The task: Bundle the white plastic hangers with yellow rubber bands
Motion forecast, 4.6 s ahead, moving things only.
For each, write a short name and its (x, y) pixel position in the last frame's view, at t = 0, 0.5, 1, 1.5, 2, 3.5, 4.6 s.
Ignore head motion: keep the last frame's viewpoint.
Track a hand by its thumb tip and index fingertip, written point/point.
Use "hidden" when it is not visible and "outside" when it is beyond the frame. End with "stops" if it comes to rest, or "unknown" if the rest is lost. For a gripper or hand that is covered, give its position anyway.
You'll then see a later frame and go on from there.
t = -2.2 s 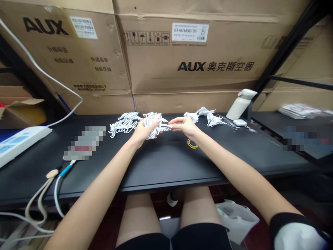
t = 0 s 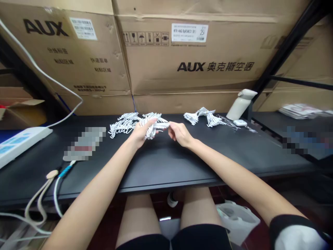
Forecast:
bunch of white plastic hangers: (151, 130) (142, 125) (153, 130) (154, 131) (153, 131) (155, 134) (156, 132)
single white plastic hanger: (162, 126) (156, 132) (170, 123) (168, 122) (164, 127) hidden hidden
left hand: (158, 119)/(157, 121) (142, 112)/(143, 116) (162, 124)/(158, 124) (163, 126)/(159, 125) (162, 125)/(160, 125) (164, 127)/(163, 130) (165, 128)/(164, 127)
right hand: (170, 123)/(166, 133) (162, 138)/(160, 135) (173, 125)/(173, 127) (172, 124)/(172, 125) (168, 128)/(167, 130) (163, 134)/(163, 135) (159, 135)/(165, 143)

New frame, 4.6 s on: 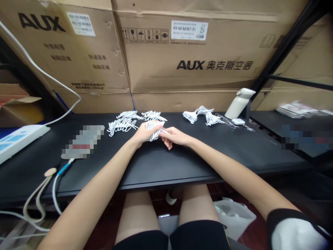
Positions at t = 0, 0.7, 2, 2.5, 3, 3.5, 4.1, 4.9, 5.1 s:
left hand: (164, 126)/(162, 125) (164, 127)/(163, 128) (165, 128)/(162, 129) (164, 128)/(162, 129) (165, 130)/(165, 134) (163, 129)/(162, 131) (162, 127)/(163, 128) (163, 127)/(163, 128) (162, 125)/(161, 125)
right hand: (158, 133)/(164, 141) (157, 135)/(164, 141) (157, 136)/(162, 142) (157, 136)/(162, 142) (158, 136)/(164, 143) (160, 136)/(161, 137) (160, 132)/(163, 138) (160, 133)/(159, 137) (162, 129)/(162, 129)

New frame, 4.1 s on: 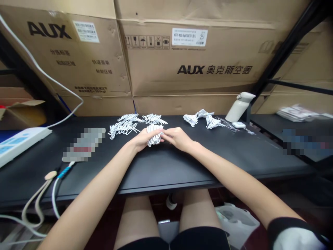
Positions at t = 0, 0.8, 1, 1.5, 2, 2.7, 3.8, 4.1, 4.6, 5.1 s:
bunch of white plastic hangers: (155, 135) (154, 135) (153, 133) (151, 132) (151, 132) (150, 131) (150, 131) (150, 131) (150, 131) (152, 133)
yellow rubber band: hidden (192, 145) (192, 145) (192, 145) (192, 145) (193, 145) (198, 149) (198, 136) (174, 119) (174, 127)
left hand: (163, 130)/(164, 131) (164, 131)/(163, 131) (162, 128)/(162, 128) (159, 125)/(159, 124) (159, 126)/(160, 125) (157, 124)/(158, 124) (156, 124)/(157, 123) (156, 124)/(157, 123) (157, 125)/(159, 123) (158, 126)/(160, 127)
right hand: (161, 135)/(164, 142) (161, 136)/(160, 140) (163, 133)/(163, 132) (192, 140)/(193, 139) (193, 143)/(194, 143) (192, 144)/(195, 144) (200, 148)/(202, 151) (200, 134)/(201, 136) (172, 115)/(176, 112) (175, 123)/(176, 121)

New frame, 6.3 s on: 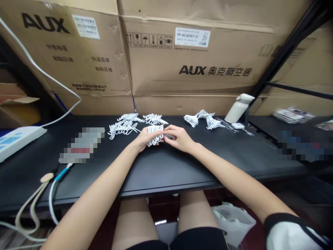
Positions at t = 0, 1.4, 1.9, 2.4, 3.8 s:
bunch of white plastic hangers: (155, 135) (156, 137) (151, 131) (151, 132) (147, 131)
yellow rubber band: hidden (172, 133) (177, 124) (172, 125) (157, 133)
left hand: (166, 132)/(164, 131) (167, 132)/(166, 132) (159, 124)/(158, 123) (159, 125)/(159, 124) (149, 121)/(147, 122)
right hand: (165, 138)/(159, 137) (164, 136)/(163, 130) (180, 120)/(175, 118) (166, 134)/(170, 123) (162, 135)/(160, 133)

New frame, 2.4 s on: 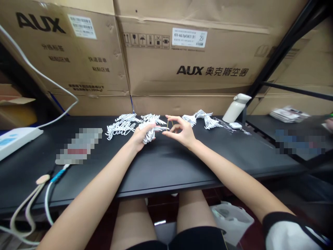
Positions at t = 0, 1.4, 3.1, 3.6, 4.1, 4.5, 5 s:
yellow rubber band: (170, 125) (154, 133) (162, 132) (162, 132) hidden hidden hidden
left hand: (157, 125)/(157, 124) (146, 121)/(145, 122) (155, 124)/(157, 123) (159, 126)/(160, 126) (162, 126)/(158, 126) stops
right hand: (164, 134)/(168, 123) (159, 135)/(157, 133) (161, 133)/(162, 134) (160, 133)/(162, 133) (155, 141)/(167, 140) (156, 138)/(170, 139) (157, 137)/(171, 139)

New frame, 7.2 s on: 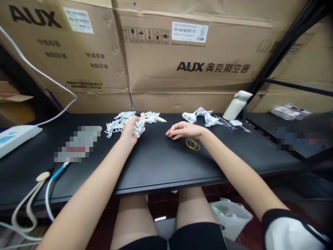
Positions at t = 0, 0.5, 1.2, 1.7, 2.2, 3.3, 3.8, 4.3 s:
bunch of white plastic hangers: (139, 127) (152, 132) (154, 133) (156, 136) (157, 137) (154, 134) stops
left hand: (143, 119)/(144, 118) (160, 128)/(160, 124) (162, 130)/(162, 125) (163, 131)/(164, 127) (165, 131)/(166, 129) (163, 130)/(162, 124) (157, 120)/(159, 125) (157, 119)/(155, 130)
right hand: (171, 134)/(171, 136) (168, 122)/(164, 124) (165, 123)/(164, 124) (162, 127)/(164, 127) (162, 126)/(167, 134) (161, 129)/(161, 134) (160, 136)/(159, 139) (159, 135)/(159, 134)

